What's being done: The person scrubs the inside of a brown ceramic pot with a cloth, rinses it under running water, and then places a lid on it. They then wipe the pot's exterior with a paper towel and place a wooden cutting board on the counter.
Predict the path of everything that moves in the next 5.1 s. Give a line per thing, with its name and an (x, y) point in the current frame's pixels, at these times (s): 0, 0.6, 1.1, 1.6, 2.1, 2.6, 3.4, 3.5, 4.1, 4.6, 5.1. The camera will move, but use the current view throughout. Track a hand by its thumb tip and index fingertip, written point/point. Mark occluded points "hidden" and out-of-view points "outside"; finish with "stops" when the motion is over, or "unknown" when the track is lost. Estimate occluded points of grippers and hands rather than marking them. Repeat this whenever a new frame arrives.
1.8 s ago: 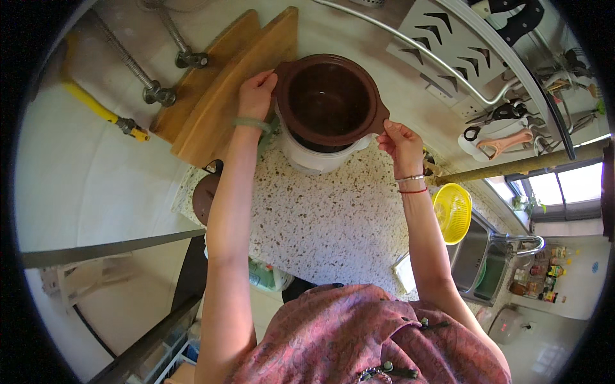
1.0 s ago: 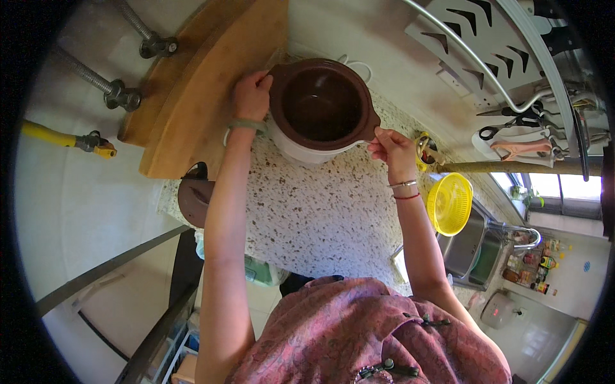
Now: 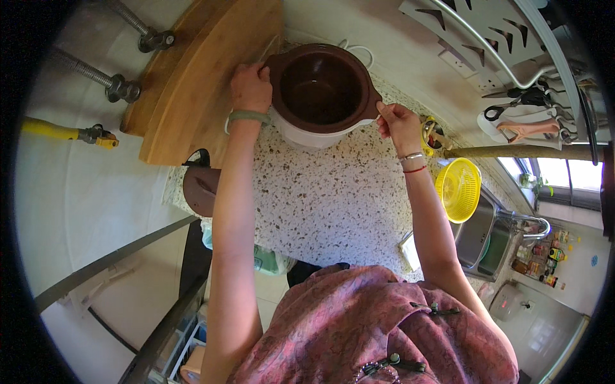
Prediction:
round brown ceramic lid: (201, 190) (201, 190) (207, 185) (214, 203) (285, 214) (361, 228) (387, 191) (375, 160) (332, 87) stops
left hand: (266, 67)/(261, 63) (240, 174)/(236, 165) (210, 181)/(206, 190) (221, 201)/(217, 205) (282, 216)/(274, 216) (349, 229)/(347, 201) (373, 177)/(363, 169) (360, 145)/(350, 137) (325, 76)/(316, 67) (321, 74)/(317, 61) (322, 76)/(321, 62)
right hand: (379, 102)/(379, 116) (287, 166)/(277, 174) (224, 184)/(223, 185) (250, 185)/(253, 179) (326, 196)/(319, 192) (419, 213)/(409, 202) (428, 185)/(427, 172) (404, 168)/(409, 151) (358, 108)/(369, 88) (350, 112)/(362, 94) (354, 118)/(365, 99)

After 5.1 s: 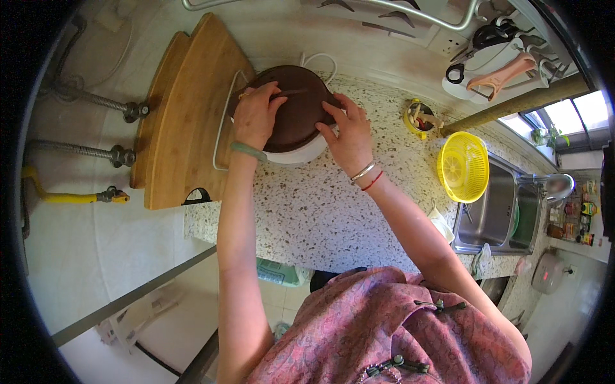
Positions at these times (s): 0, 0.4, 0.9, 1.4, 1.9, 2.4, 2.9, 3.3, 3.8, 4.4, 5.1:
white and pale yellow cloth: (441, 226) (441, 226) (441, 226) (433, 231) (430, 235) (450, 237) (422, 228) (388, 231) (306, 51) outside (255, 25)
left hand: (282, 98)/(277, 85) (278, 97)/(273, 87) (280, 101)/(276, 88) (408, 246)/(415, 235) (417, 240)/(424, 223) (434, 244)/(437, 220) (412, 230)/(410, 215) (325, 173)/(335, 135) (264, 70)/(249, 44) outside outside
right hand: (322, 127)/(326, 106) (320, 128)/(322, 108) (340, 137)/(340, 118) (430, 241)/(435, 229) (439, 241)/(449, 228) (457, 238)/(458, 226) (442, 240)/(441, 218) (424, 198)/(409, 178) (345, 64)/(364, 22) outside (240, 1)/outside

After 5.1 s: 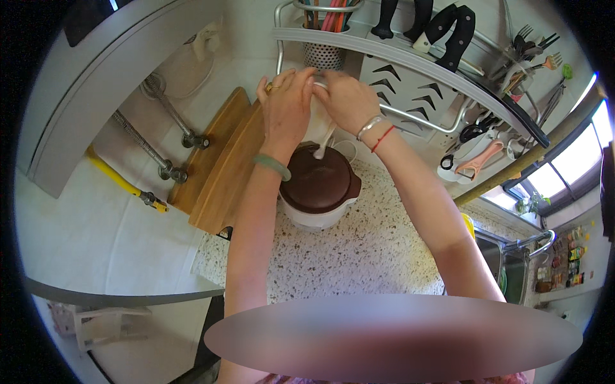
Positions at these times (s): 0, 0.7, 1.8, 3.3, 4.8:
wooden cutting board: (228, 173) (228, 173) (226, 182) (360, 304) (387, 293)
left hand: (307, 83)/(310, 72) (231, 170)/(214, 157) (212, 199)/(195, 190) (365, 269)/(361, 257) (392, 255)/(392, 248)
right hand: (314, 89)/(328, 87) (257, 169)/(255, 168) (229, 188)/(211, 204) (385, 341)/(375, 340) (410, 327)/(394, 334)

